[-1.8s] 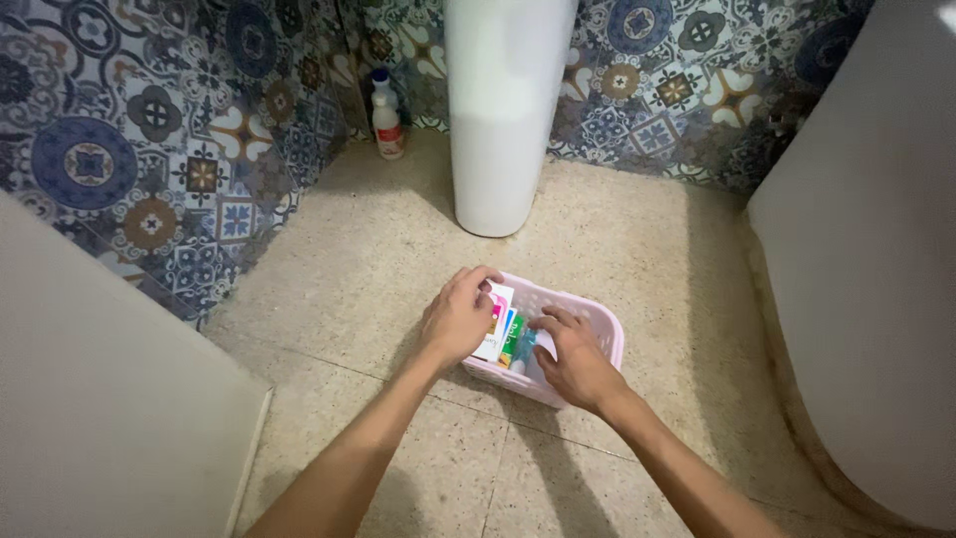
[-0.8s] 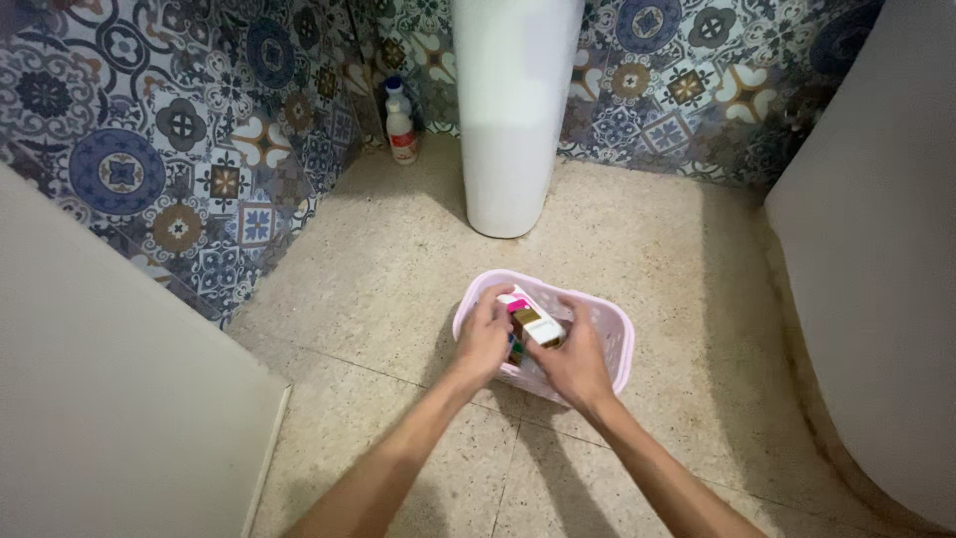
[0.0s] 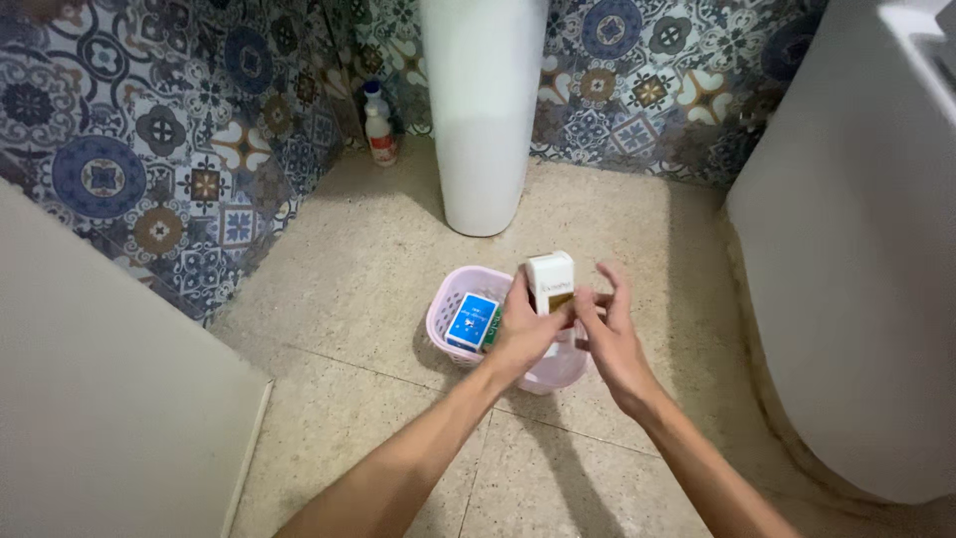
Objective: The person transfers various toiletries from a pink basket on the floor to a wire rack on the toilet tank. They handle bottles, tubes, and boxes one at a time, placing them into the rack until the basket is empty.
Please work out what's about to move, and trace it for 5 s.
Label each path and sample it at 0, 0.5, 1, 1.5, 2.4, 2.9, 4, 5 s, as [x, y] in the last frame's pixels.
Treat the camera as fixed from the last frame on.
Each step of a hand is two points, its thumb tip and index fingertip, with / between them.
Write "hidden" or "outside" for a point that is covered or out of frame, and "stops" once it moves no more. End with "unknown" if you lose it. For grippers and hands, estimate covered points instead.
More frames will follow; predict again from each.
white box with gold and pink bands: [553, 294] [593, 233] outside hidden hidden hidden hidden hidden
left hand: [579, 297]/[556, 262] [549, 227]/[541, 229] outside unknown
right hand: [578, 292]/[599, 264] [613, 295]/[630, 263] outside unknown

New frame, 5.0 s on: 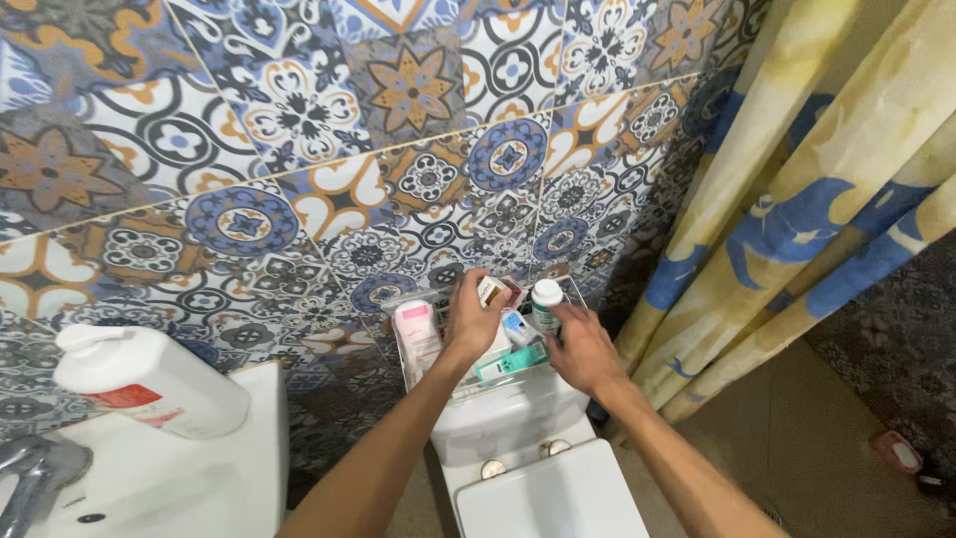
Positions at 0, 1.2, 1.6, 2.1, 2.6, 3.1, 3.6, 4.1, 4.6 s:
white box with gold and pink bands: [494, 294] [535, 286] stops
left hand: [507, 290]/[485, 271] [523, 289]/[511, 256] [506, 276]/[507, 263] [388, 313]/[390, 299] [203, 497]/[211, 457] outside outside outside outside
right hand: [551, 338]/[550, 306] [577, 330]/[574, 307] [597, 330]/[592, 309] [492, 337]/[492, 305] [330, 427]/[354, 367] outside outside outside outside

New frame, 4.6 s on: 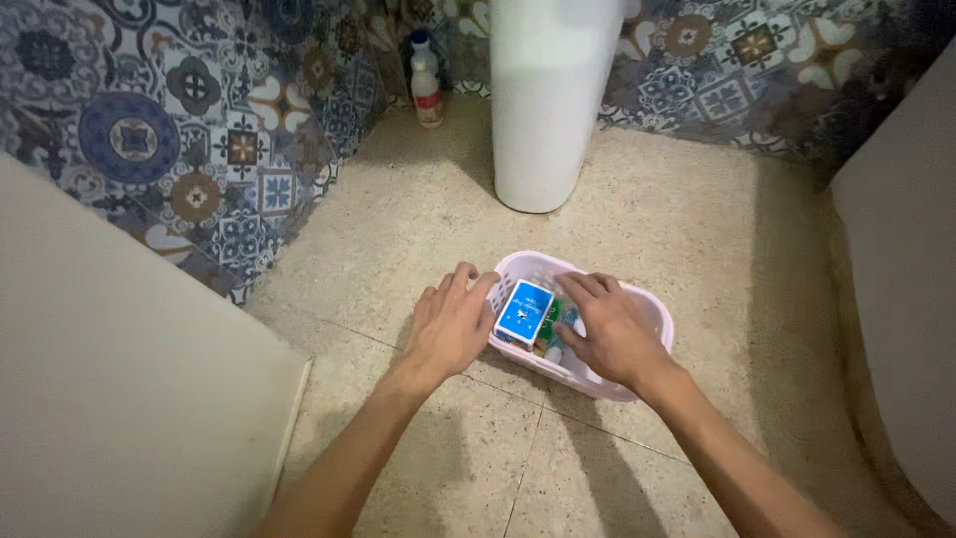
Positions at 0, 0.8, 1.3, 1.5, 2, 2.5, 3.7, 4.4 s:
blue and white soap box: [524, 311] [525, 318] [528, 304] [535, 295] [609, 83] hidden hidden hidden
left hand: [484, 311]/[490, 278] [436, 312]/[441, 282] [462, 317]/[474, 282] [455, 315]/[477, 281] [531, 179]/[584, 9] unknown
right hand: [555, 327]/[557, 273] [555, 315]/[512, 301] [556, 302]/[515, 285] [568, 311]/[531, 276] [600, 163]/[630, 41] unknown

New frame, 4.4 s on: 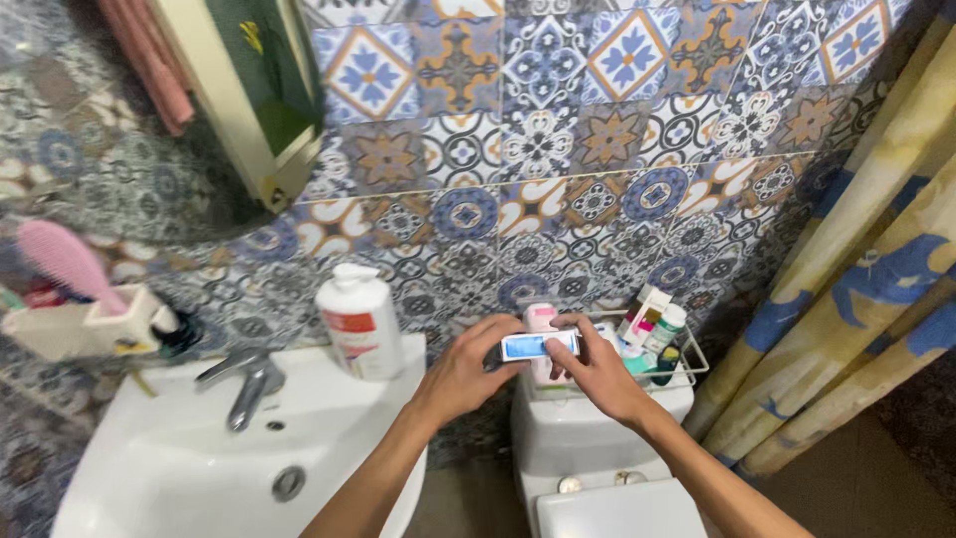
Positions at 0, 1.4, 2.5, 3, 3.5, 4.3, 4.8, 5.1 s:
blue and white soap box: [539, 345] [572, 325] [581, 338] [572, 342] hidden hidden hidden hidden
left hand: [521, 368]/[523, 327] [558, 338]/[556, 316] [568, 344]/[574, 332] [550, 330]/[556, 323] [487, 332]/[491, 322] outside outside outside
right hand: [548, 349]/[550, 330] [581, 336]/[576, 316] [585, 346]/[579, 326] [583, 343]/[572, 319] [543, 353]/[537, 319] outside/[444, 536] outside outside

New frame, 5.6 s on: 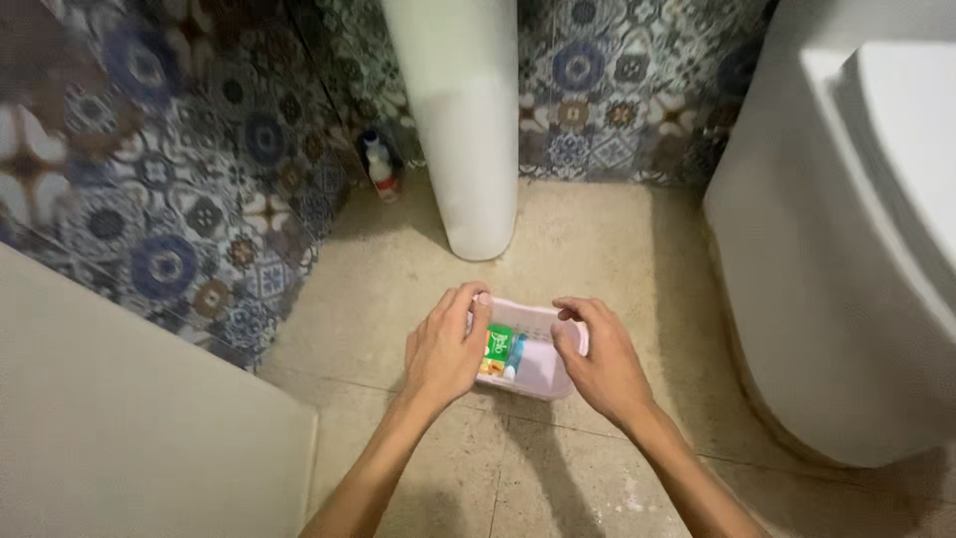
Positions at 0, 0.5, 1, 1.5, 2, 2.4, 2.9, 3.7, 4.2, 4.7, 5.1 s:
small clear teal bottle with white cap: [515, 354] [515, 354] [515, 354] [522, 355] [521, 350] [511, 337] [534, 343] [630, 171] hidden hidden hidden
left hand: [484, 299]/[486, 294] [456, 379]/[454, 360] [441, 398]/[441, 380] [445, 392]/[440, 377] [464, 395]/[462, 378] [517, 377]/[473, 331] [533, 375]/[524, 349] [609, 150]/[579, 77] unknown
right hand: [556, 330]/[558, 304] [524, 372]/[522, 349] [514, 372]/[501, 344] [520, 372]/[507, 344] [504, 354]/[519, 352] [503, 331]/[529, 346] [558, 322]/[547, 327] [736, 56]/[734, 6] unknown

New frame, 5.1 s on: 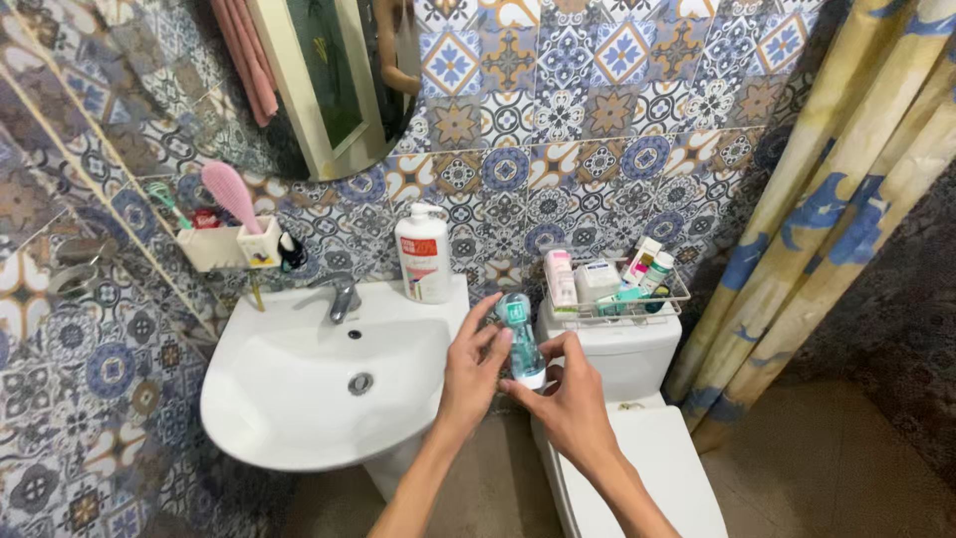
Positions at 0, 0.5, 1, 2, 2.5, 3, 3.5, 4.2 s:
small clear teal bottle with white cap: [521, 339] [567, 261] [609, 233] [593, 286] [589, 290] [618, 298] [626, 300] hidden
left hand: [512, 335]/[498, 296] [573, 280]/[553, 230] [605, 262]/[594, 249] [592, 288]/[594, 298] [586, 297]/[585, 306] [610, 287]/[606, 288] [612, 287]/[615, 284] [531, 292]/[535, 287]
right hand: [506, 381]/[544, 356] [571, 315]/[597, 237] [609, 260]/[624, 185] [635, 298]/[610, 264] [633, 302]/[598, 272] [639, 305]/[631, 298] [638, 302]/[632, 293] [598, 288]/[592, 281]

